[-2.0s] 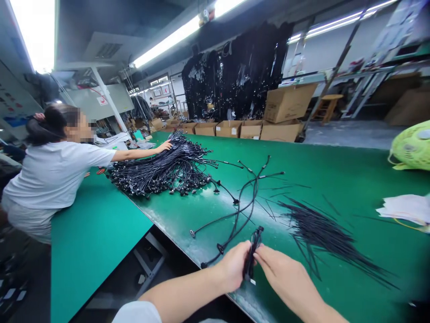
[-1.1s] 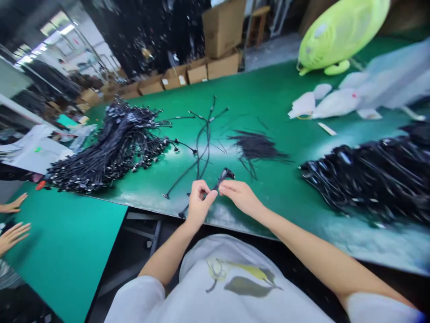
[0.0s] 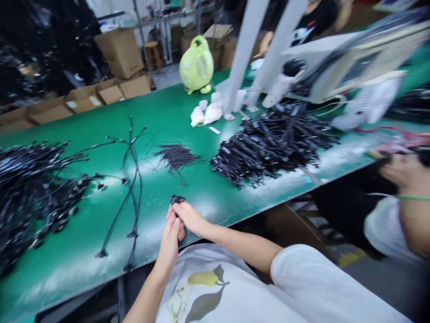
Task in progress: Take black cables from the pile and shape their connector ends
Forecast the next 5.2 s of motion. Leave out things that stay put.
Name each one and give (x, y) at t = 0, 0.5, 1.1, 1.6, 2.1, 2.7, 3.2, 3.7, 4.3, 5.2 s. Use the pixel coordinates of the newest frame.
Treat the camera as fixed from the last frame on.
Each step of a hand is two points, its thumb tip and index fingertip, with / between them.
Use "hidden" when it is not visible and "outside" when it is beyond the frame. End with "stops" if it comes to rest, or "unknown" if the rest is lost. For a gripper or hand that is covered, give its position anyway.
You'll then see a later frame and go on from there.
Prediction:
black cable with connectors: (139, 190) (139, 190) (139, 190) (119, 184) (103, 165) (104, 216) (133, 222) (135, 218) (151, 231) (161, 226)
left hand: (180, 216)/(178, 206) (138, 221)/(134, 212) (128, 217)/(126, 214) (120, 220)/(124, 215) (65, 232)/(75, 232) (65, 243)/(71, 234) (130, 233)/(140, 228) (120, 225)/(137, 234) (147, 233)/(162, 241) (156, 215)/(170, 227)
right hand: (172, 202)/(170, 213) (262, 120)/(252, 138) (164, 192)/(162, 192) (117, 162)/(120, 162) (155, 155)/(159, 151) (162, 182)/(161, 181) (153, 238)/(163, 238) (137, 208)/(145, 212) (132, 211)/(143, 208) (140, 190)/(151, 196)

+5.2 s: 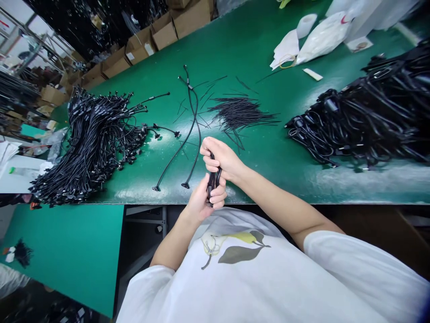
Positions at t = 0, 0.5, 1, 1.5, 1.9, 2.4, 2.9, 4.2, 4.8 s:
black cable with connectors: (213, 179) (214, 185) (217, 187) (205, 165) (211, 165) (216, 178) (217, 181) (203, 168) (191, 161)
left hand: (209, 169)/(222, 182) (217, 190)/(216, 191) (213, 189)/(213, 195) (206, 169)/(210, 177) (212, 169)/(216, 169) (211, 175)/(226, 180) (215, 182)/(229, 186) (202, 162)/(206, 168) (196, 163)/(199, 172)
right hand: (200, 138)/(207, 148) (215, 190)/(220, 187) (223, 175)/(225, 179) (250, 141)/(251, 142) (218, 173)/(215, 173) (219, 167)/(215, 160) (217, 143)/(218, 155) (208, 188)/(206, 177) (237, 157)/(237, 156)

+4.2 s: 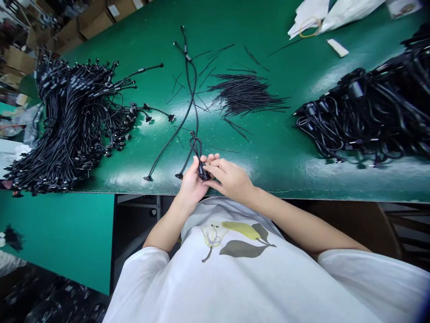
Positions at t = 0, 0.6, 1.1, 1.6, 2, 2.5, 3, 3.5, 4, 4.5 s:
black cable with connectors: (199, 160) (186, 152) (212, 158) (208, 169) (207, 177) (196, 163) (202, 162) (207, 160) (214, 168) (230, 164)
black twist tie: hidden (244, 134) (227, 163) (217, 163) (208, 163) (197, 163) (203, 164) (206, 163) hidden hidden
left hand: (198, 153)/(203, 161) (191, 155)/(195, 164) (211, 165)/(217, 161) unknown
right hand: (204, 182)/(203, 170) (237, 148)/(238, 147) (231, 163)/(229, 161) (213, 177)/(212, 175) (213, 180)/(216, 178) (199, 160)/(204, 169) (203, 161)/(209, 169) (205, 162)/(217, 172) (218, 151)/(216, 147) (232, 134)/(226, 131)

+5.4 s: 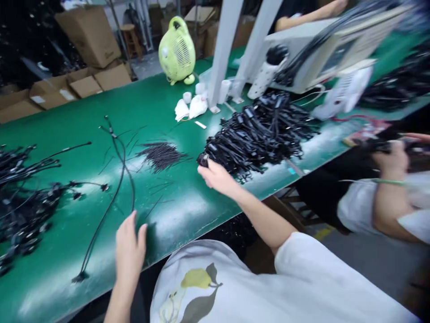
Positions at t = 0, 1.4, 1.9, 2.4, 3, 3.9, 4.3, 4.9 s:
black cable with connectors: (131, 179) (89, 189) (80, 148) (141, 208) (113, 206) (124, 205) (144, 215) (142, 219)
left hand: (148, 225)/(141, 212) (57, 274)/(78, 268) outside/(26, 295) (107, 241)/(116, 224) (60, 251)/(73, 236) (83, 238)/(98, 226) (113, 245)/(128, 242) (113, 237)/(125, 238)
right hand: (198, 165)/(201, 167) (68, 146)/(64, 151) (61, 80)/(71, 85) (156, 217)/(161, 213) (167, 206)/(167, 206) (164, 218)/(170, 218) (126, 229)/(128, 212) (131, 208)/(144, 218)

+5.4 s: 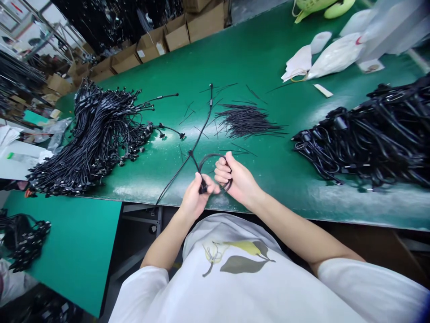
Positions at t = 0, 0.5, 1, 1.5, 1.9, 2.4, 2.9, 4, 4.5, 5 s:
black cable with connectors: (210, 169) (215, 179) (221, 188) (223, 193) (191, 165) (194, 163) (208, 172) (221, 201) (207, 174) (220, 175)
black twist tie: hidden hidden hidden hidden hidden hidden hidden (239, 152) (240, 153) (215, 180)
left hand: (199, 170)/(208, 184) (215, 187)/(220, 197) (225, 183)/(227, 183) (228, 192)/(234, 198) (196, 160)/(198, 165) (198, 162)/(202, 167) (207, 167)/(218, 178) (223, 196)/(222, 206) (207, 176)/(210, 183) (215, 180)/(216, 172)
right hand: (227, 149)/(224, 166) (208, 156)/(216, 160) (207, 153)/(210, 156) (218, 159)/(218, 165) (206, 178)/(202, 167) (203, 176)/(205, 172) (212, 158)/(209, 154) (226, 198)/(228, 195) (247, 159)/(249, 159) (220, 185)/(219, 187)

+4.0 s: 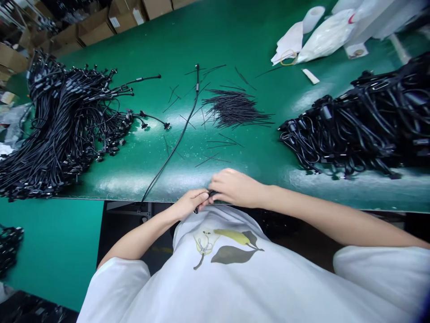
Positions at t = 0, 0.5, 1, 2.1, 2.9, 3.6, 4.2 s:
black cable with connectors: (208, 196) (194, 169) (206, 169) (196, 167) (198, 166) (195, 170) (209, 177)
black twist tie: (226, 144) (227, 145) (201, 175) (195, 168) (195, 174) hidden hidden
left hand: (210, 192)/(209, 200) (193, 171)/(197, 178) (201, 175)/(202, 166) (192, 169)/(196, 165) (191, 176)/(197, 184) (195, 172)/(201, 170) (209, 171)/(217, 183)
right hand: (213, 193)/(215, 189) (234, 151)/(236, 151) (207, 180)/(206, 182) (200, 166)/(204, 173) (201, 166)/(204, 174) (200, 175)/(210, 187) (204, 147)/(200, 148)

